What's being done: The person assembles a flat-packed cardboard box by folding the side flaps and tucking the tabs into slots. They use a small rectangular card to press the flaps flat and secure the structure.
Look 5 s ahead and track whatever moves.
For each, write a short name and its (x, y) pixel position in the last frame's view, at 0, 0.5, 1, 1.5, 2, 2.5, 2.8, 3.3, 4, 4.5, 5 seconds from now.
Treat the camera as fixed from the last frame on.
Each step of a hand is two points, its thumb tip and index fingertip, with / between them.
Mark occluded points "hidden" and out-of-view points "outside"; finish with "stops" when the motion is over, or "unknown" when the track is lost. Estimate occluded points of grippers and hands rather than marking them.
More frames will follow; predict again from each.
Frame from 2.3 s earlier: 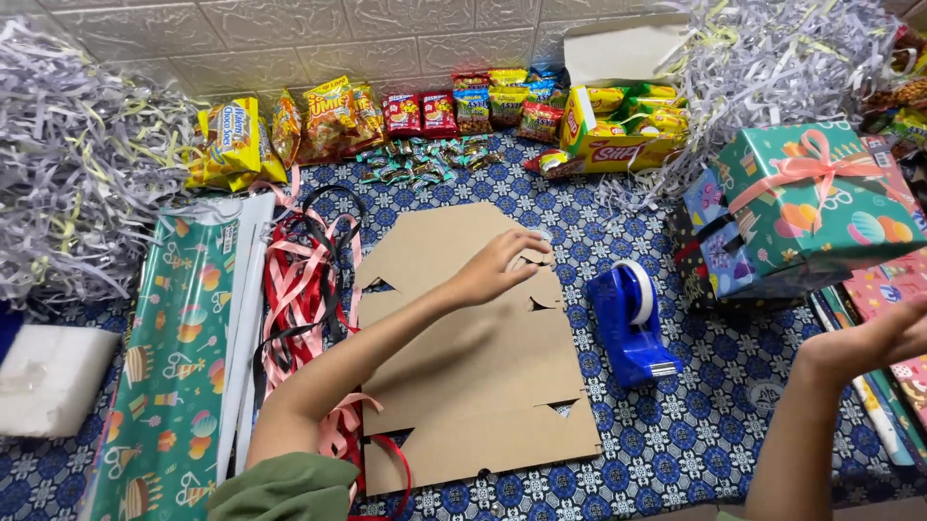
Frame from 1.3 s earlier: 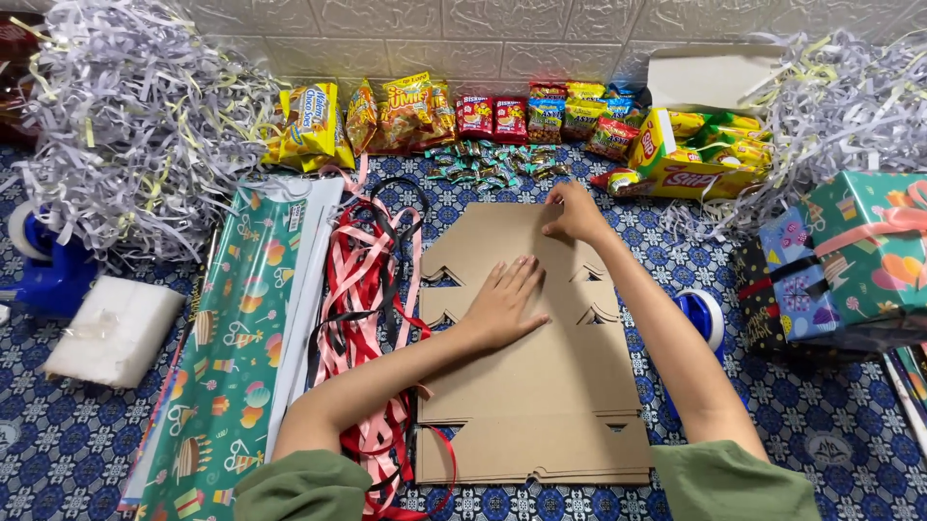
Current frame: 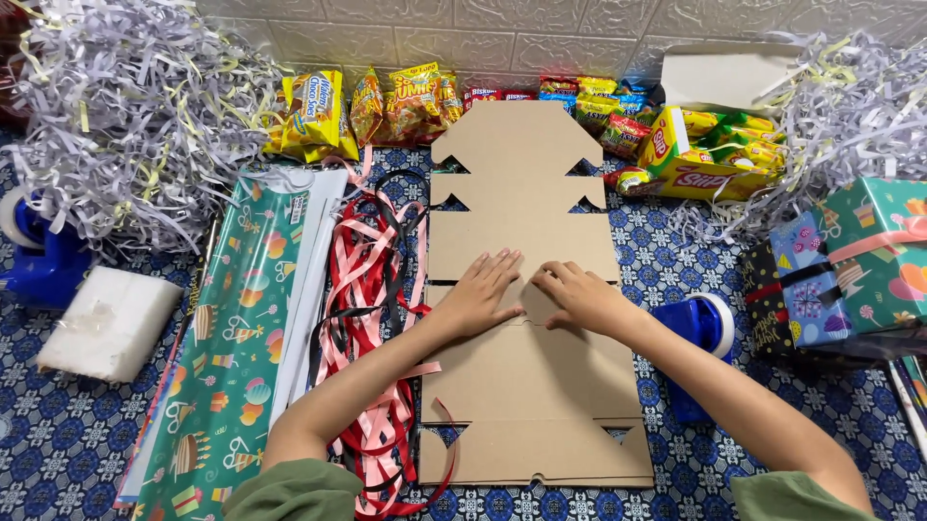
left hand: (526, 309)/(518, 277) (511, 328)/(520, 286) (522, 339)/(515, 290) (519, 337)/(513, 292) (511, 348)/(511, 294) (491, 304)/(508, 290) (491, 305)/(501, 298) (495, 272)/(498, 248) (498, 300)/(508, 285) (482, 304)/(500, 290) (463, 292)/(475, 286)
right hand: (543, 327)/(536, 280) (544, 339)/(536, 290) (551, 333)/(538, 304) (557, 328)/(579, 293) (570, 321)/(569, 302) (547, 303)/(534, 294) (549, 309)/(534, 300) (534, 267)/(539, 255) (539, 277)/(524, 278) (558, 298)/(525, 291) (565, 301)/(551, 282)

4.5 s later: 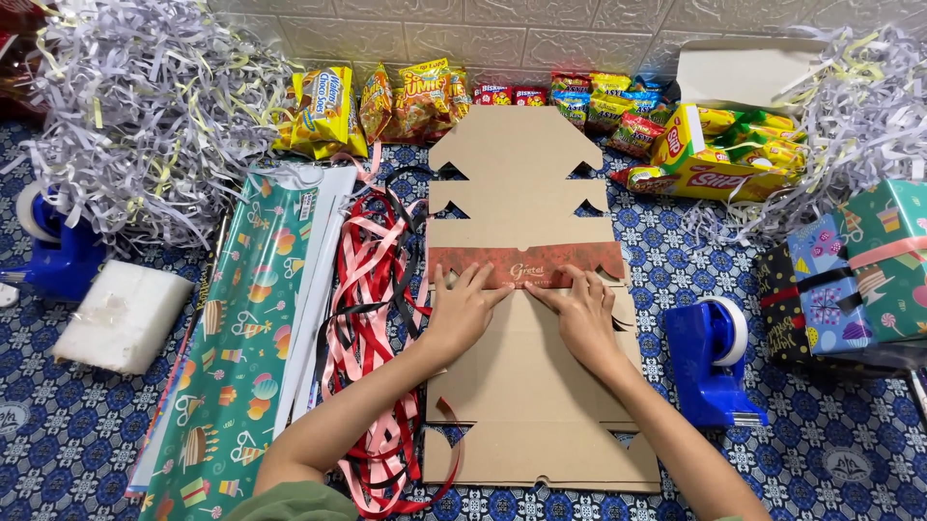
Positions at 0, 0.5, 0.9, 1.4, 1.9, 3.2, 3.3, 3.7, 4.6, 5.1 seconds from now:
left hand: (489, 306)/(507, 293) (470, 294)/(482, 288) (496, 286)/(484, 278) (514, 303)/(536, 296) (552, 358)/(543, 327) (556, 353)/(571, 313) (556, 354)/(572, 316) stops
right hand: (567, 303)/(533, 294) (573, 305)/(560, 286) (572, 305)/(583, 284) (638, 289)/(640, 273) (592, 327)/(625, 288) (584, 353)/(579, 317) (588, 356)/(580, 323) (585, 324)/(590, 312) (581, 309)/(594, 312) (573, 310)/(591, 312)

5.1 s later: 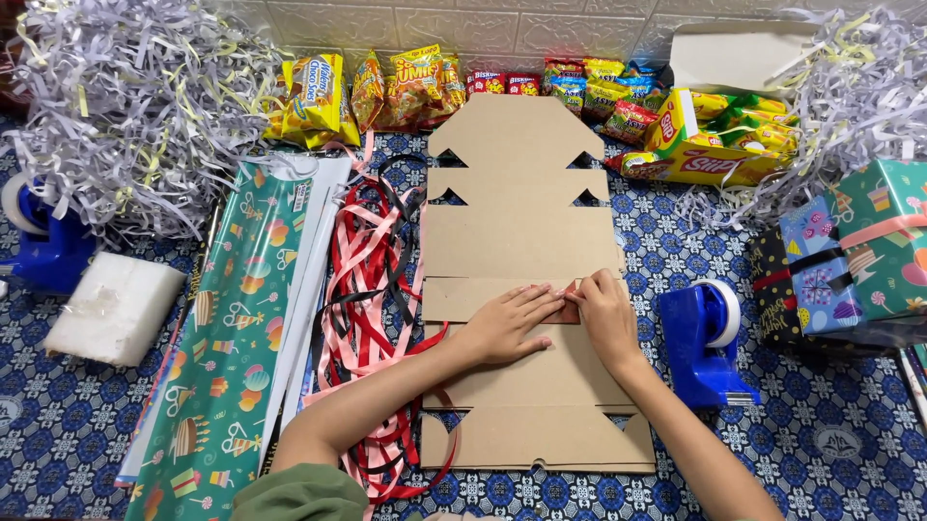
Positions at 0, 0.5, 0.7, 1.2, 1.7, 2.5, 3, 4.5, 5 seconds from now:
left hand: (550, 344)/(561, 304) (556, 340)/(560, 302) (533, 301)/(545, 274) (499, 292)/(512, 290) (494, 288)/(502, 282) (440, 327)/(425, 283) (486, 296)/(465, 285) (499, 348)/(486, 316) (486, 322)/(476, 297)
right hand: (567, 295)/(585, 296) (559, 335)/(577, 317) (555, 331)/(559, 294) (586, 310)/(610, 290) (586, 310)/(581, 299) (503, 328)/(487, 300) (501, 329)/(489, 305) (529, 306)/(509, 288) (510, 324)/(505, 283)

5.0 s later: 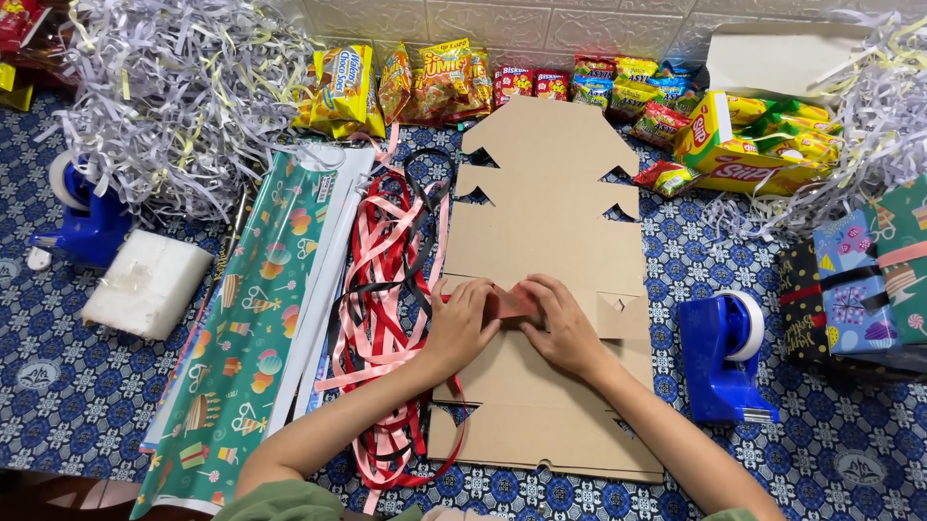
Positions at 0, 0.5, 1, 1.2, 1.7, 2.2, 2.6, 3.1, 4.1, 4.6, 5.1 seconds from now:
left hand: (501, 319)/(493, 294) (500, 325)/(501, 298) (504, 336)/(500, 301) (499, 340)/(494, 308) (505, 354)/(489, 319) (506, 358)/(491, 322) (510, 365)/(492, 324) (510, 370)/(491, 325) (483, 303)/(488, 285) (501, 298)/(503, 285) (508, 284)/(500, 294)
right hand: (524, 324)/(522, 282) (542, 308)/(529, 271) (527, 324)/(506, 315) (524, 322)/(507, 316) (522, 324)/(501, 310) (519, 319)/(490, 302) (520, 318)/(492, 298) (502, 316)/(485, 291) (495, 325)/(488, 304) (496, 328)/(506, 314) (549, 296)/(536, 284)

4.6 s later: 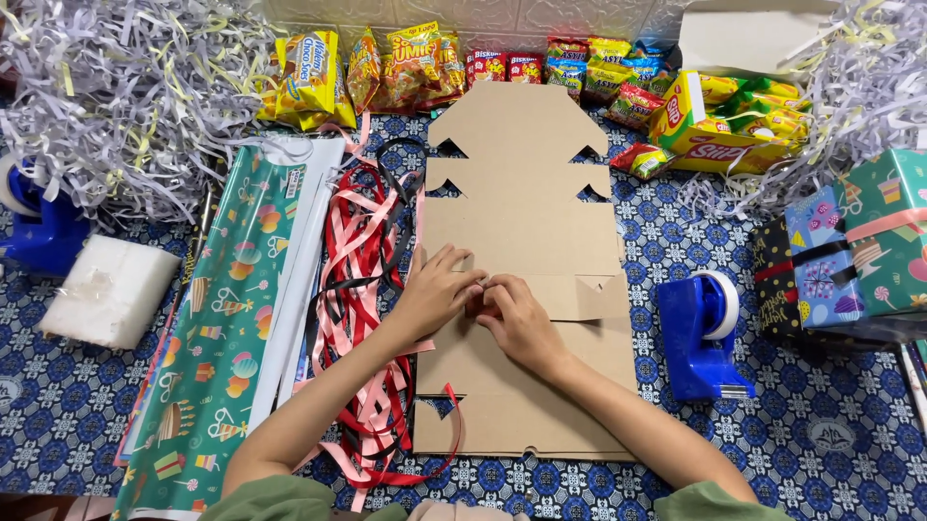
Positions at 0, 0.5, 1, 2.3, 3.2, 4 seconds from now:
left hand: (481, 288)/(483, 275) (487, 274)/(480, 285) (467, 304)/(475, 299) (493, 312)/(513, 279) (543, 296)/(569, 268) (534, 267)/(534, 228)
right hand: (478, 318)/(486, 304) (529, 284)/(516, 272) (514, 302)/(515, 282) (593, 258)/(627, 242) (594, 221)/(596, 232) (562, 250)/(559, 231)

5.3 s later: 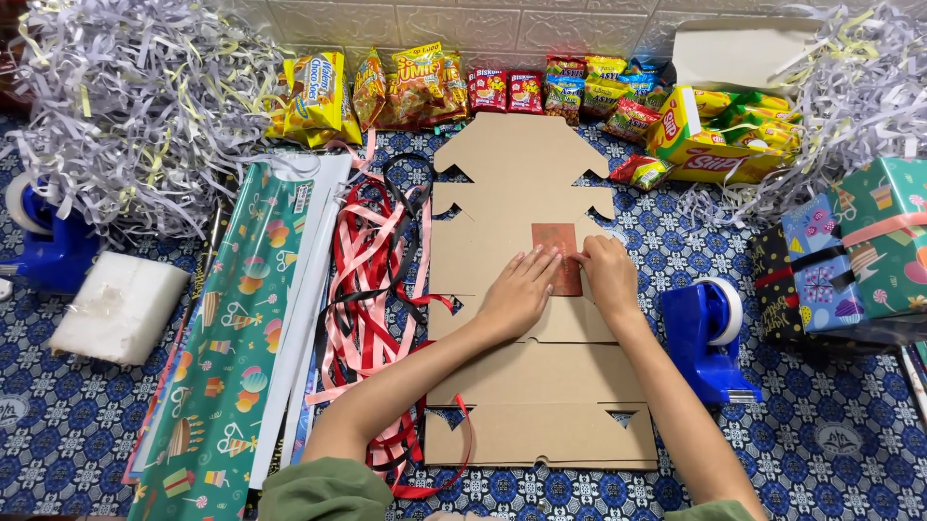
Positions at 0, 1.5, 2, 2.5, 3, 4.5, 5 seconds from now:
left hand: (549, 289)/(561, 259) (544, 266)/(545, 232) (470, 227)/(456, 217) (452, 237)/(428, 233) (459, 232)/(447, 221) (502, 256)/(503, 227) (501, 260)/(498, 227)
right hand: (572, 258)/(589, 261) (561, 303)/(567, 270) (561, 290)/(571, 273) (561, 289)/(570, 273) (511, 273)/(512, 248) (522, 241)/(529, 209) (507, 256)/(506, 228)

